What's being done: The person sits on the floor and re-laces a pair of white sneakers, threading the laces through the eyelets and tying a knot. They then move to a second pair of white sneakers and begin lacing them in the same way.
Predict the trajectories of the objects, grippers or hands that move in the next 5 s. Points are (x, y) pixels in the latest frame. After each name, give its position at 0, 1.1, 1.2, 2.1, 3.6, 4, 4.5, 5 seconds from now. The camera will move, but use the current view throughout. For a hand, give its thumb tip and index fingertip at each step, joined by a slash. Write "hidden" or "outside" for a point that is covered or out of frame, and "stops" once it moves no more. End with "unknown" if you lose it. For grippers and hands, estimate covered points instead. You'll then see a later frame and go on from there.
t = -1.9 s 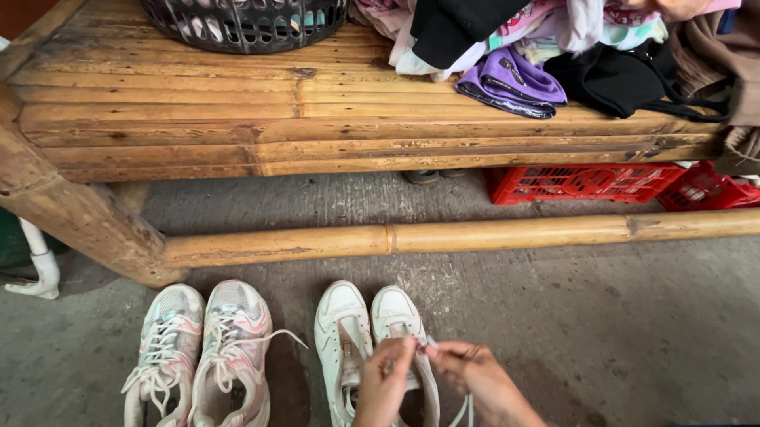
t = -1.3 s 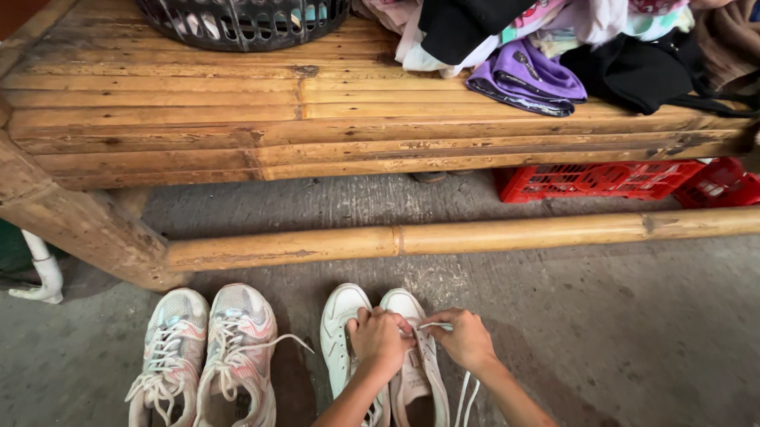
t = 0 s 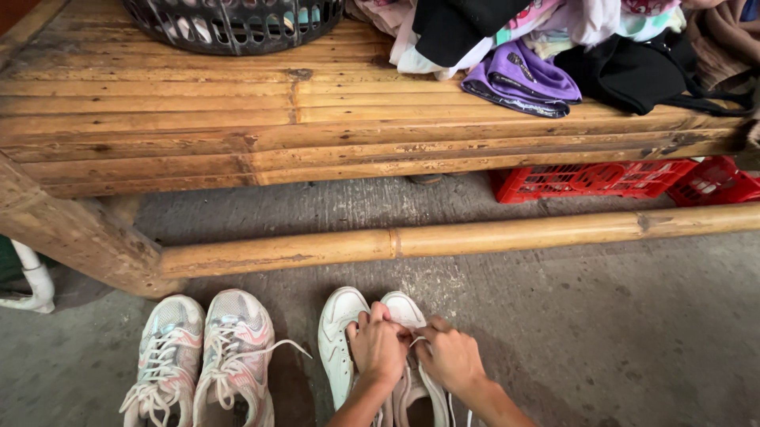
white shoelace: (420, 342) (425, 342) (423, 340) (416, 332) (396, 340) (389, 341) (407, 344) (401, 343)
left hand: (404, 342)/(405, 337) (390, 346)/(389, 340) (380, 344)/(375, 342) (404, 355)/(388, 331) (391, 345)/(385, 339) (383, 335)/(387, 328) (382, 337)/(386, 324) (379, 332)/(377, 321)
right hand: (420, 344)/(417, 333) (425, 356)/(434, 338) (423, 357)/(436, 333) (412, 343)/(418, 330) (401, 341)/(400, 337) (398, 344)/(398, 336) (410, 367)/(411, 330) (409, 367)/(416, 334)

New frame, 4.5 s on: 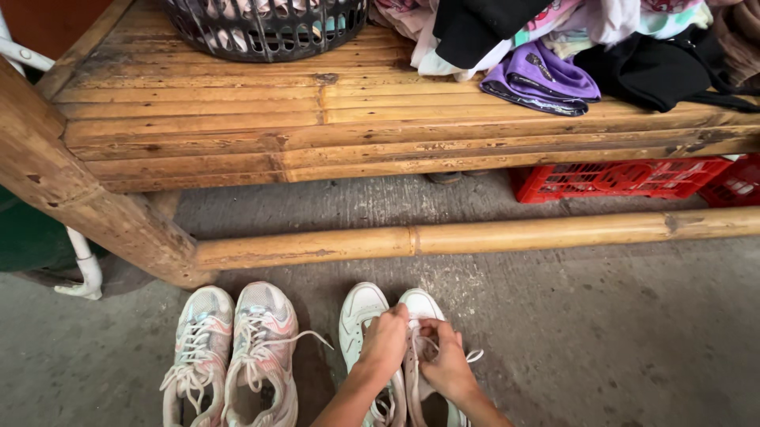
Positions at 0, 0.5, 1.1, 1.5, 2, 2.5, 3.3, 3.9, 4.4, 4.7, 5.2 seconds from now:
white shoelace: (422, 338) (415, 336) (423, 330) (463, 355) (414, 336) (425, 321) (415, 327) (424, 339) (426, 347) (456, 325) (476, 321)
left hand: (398, 331)/(401, 318) (394, 325)/(393, 314) (387, 310)/(386, 306) (387, 310)/(385, 308) (392, 308)/(392, 305) (404, 328)/(397, 313) (393, 310)/(398, 320) (383, 289)/(392, 303) (378, 292)/(390, 303) (376, 292)/(387, 304) (390, 294)/(394, 314)
right hand: (425, 361)/(426, 325) (424, 360)/(431, 328) (451, 342)/(455, 337) (498, 317)/(481, 307) (430, 368)/(430, 335) (426, 353)/(446, 326) (422, 347)/(439, 345) (451, 364)/(455, 372) (451, 373)/(452, 374) (481, 314)/(485, 302) (430, 375)/(422, 346)

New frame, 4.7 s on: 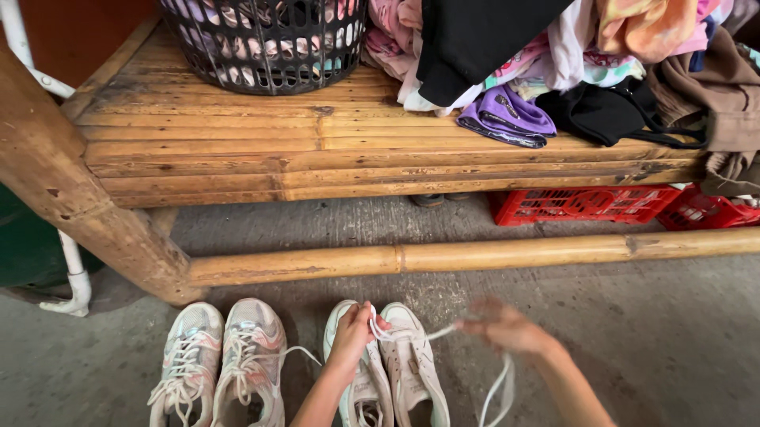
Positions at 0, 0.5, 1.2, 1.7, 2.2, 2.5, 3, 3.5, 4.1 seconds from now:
white shoelace: (439, 333) (457, 328) (456, 336) (436, 340) (420, 312) (413, 334) (413, 334) (408, 329) (389, 329)
left hand: (366, 303)/(375, 315) (379, 304)/(382, 322) (407, 278)/(401, 300) (407, 245)/(406, 277) (443, 250)/(434, 276) (432, 332)/(421, 338) (417, 353)/(413, 342) (419, 353)/(422, 346) (421, 360)/(422, 351)
right hand: (461, 322)/(466, 312) (415, 382)/(408, 356) (414, 375)/(405, 363) (411, 375)/(408, 368) (414, 366)/(417, 368) (445, 319)/(422, 309) (429, 347)/(423, 347) (429, 340)/(425, 332) (421, 343)/(418, 337)

